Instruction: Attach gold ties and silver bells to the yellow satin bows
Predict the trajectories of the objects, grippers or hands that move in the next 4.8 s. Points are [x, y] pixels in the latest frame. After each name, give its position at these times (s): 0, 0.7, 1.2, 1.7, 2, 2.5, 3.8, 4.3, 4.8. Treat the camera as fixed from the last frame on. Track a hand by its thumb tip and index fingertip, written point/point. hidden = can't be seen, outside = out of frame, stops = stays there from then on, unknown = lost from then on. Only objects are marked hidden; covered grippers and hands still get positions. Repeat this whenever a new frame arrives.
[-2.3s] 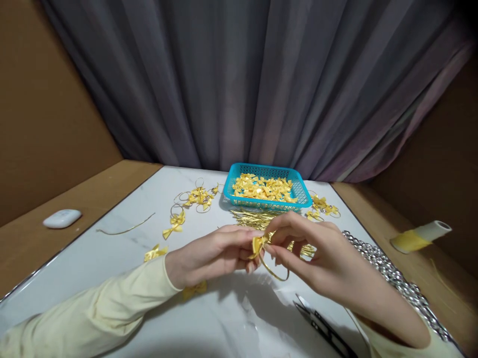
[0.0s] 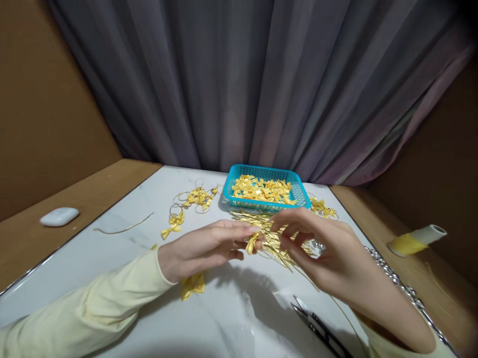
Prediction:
yellow satin bow with gold loop and bell: [253, 242] [253, 237] [255, 237] [255, 237] [256, 239] [256, 238] [314, 212] hidden hidden
left hand: [260, 229]/[261, 247] [257, 227]/[266, 232] [260, 230]/[264, 239] [260, 230]/[267, 234] [261, 230]/[264, 240] [260, 235]/[264, 245] [264, 252]/[272, 259] [262, 283]/[274, 289] [238, 319]/[235, 327]
right hand: [289, 241]/[276, 232] [294, 245]/[258, 249] [296, 251]/[258, 253] [298, 249]/[261, 249] [296, 249]/[260, 252] [296, 249]/[261, 255] [332, 213]/[311, 218] [357, 189]/[343, 181] unknown

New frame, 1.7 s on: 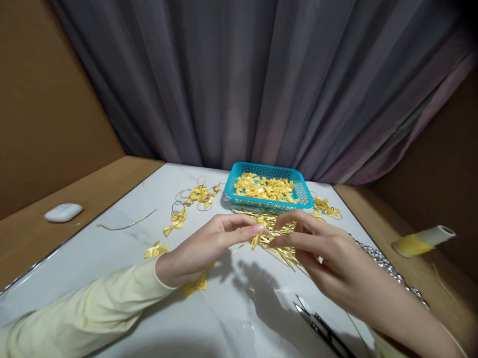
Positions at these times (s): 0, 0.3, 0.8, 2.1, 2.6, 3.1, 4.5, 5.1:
yellow satin bow with gold loop and bell: [258, 236] [258, 238] [259, 237] [318, 211] hidden hidden hidden hidden
needle with thin thread: hidden hidden hidden hidden hidden hidden [287, 330] [276, 348]
left hand: [263, 228]/[270, 233] [264, 229]/[267, 239] [263, 233]/[267, 244] [267, 251]/[274, 258] [264, 281]/[276, 287] [240, 316]/[237, 324] [276, 326]/[283, 324] [279, 345]/outside
right hand: [302, 248]/[264, 248] [300, 249]/[263, 251] [300, 249]/[264, 254] [336, 213]/[315, 217] [363, 188]/[348, 180] unknown

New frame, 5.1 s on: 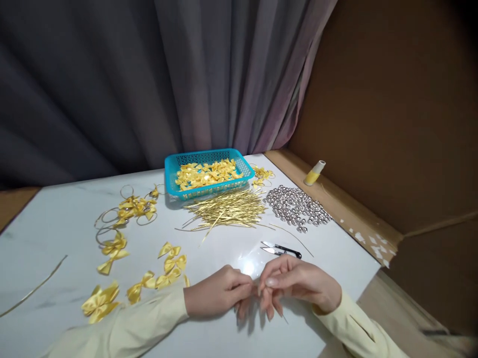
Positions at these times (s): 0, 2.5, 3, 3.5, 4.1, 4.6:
thin gold tie: hidden [321, 190] [318, 187] [316, 164] hidden hidden
right hand: [268, 284]/[263, 291] [336, 162]/[338, 171] [316, 179]/[316, 178] [321, 157]/[320, 168] [250, 208]/[251, 218] [252, 234]/[268, 247]

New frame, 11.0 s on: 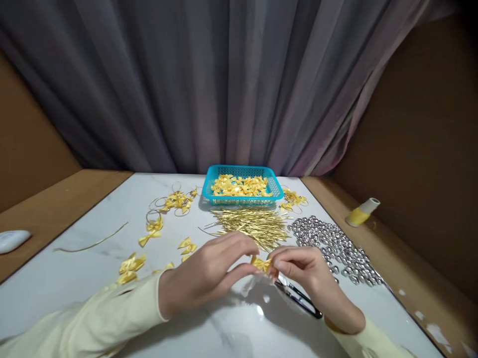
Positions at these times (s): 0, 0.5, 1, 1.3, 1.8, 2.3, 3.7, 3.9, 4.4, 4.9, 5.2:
yellow satin bow: [261, 265] [264, 262] [264, 262] [264, 262] [264, 262] [264, 265] [259, 262] [253, 256] [255, 277] [254, 277] [257, 273]
thin gold tie: hidden [283, 279] [283, 280] [283, 280] [283, 281] [283, 283] hidden hidden hidden hidden [269, 269]
needle with thin thread: hidden hidden [254, 270] [252, 260] [254, 252] [256, 255] hidden hidden hidden hidden hidden
left hand: [252, 267]/[258, 260] [247, 287]/[257, 298] [232, 277]/[262, 265] [243, 259]/[255, 261] [252, 252]/[252, 261] [257, 251]/[256, 264] [259, 256]/[254, 284] [257, 255]/[253, 277] [263, 272]/[259, 288] [258, 279]/[252, 293] [260, 281]/[260, 288]
right hand: [274, 262]/[273, 280] [277, 262]/[275, 279] [277, 264]/[275, 282] [278, 263]/[275, 280] [277, 263]/[276, 280] [276, 263]/[275, 280] [276, 284]/[257, 277] [269, 290]/[251, 285] [264, 266]/[258, 276] [265, 271]/[257, 281] [270, 264]/[264, 273]

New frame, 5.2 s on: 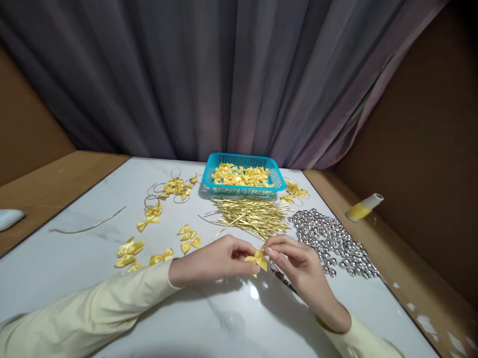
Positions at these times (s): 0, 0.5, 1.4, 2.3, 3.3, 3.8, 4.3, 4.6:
yellow satin bow: [257, 262] [260, 257] [257, 243] [260, 245] [262, 247] [265, 247] stops
left hand: [260, 270]/[259, 276] [260, 263]/[248, 278] [257, 244]/[260, 252] [259, 247]/[263, 255] [261, 247]/[262, 259] [262, 248]/[263, 263] [265, 248]/[265, 263] [265, 249]/[265, 268]
right hand: [270, 253]/[264, 261] [274, 248]/[269, 259] [269, 275]/[251, 267] [281, 260]/[273, 262] [277, 269]/[267, 270] [278, 269]/[267, 265] stops

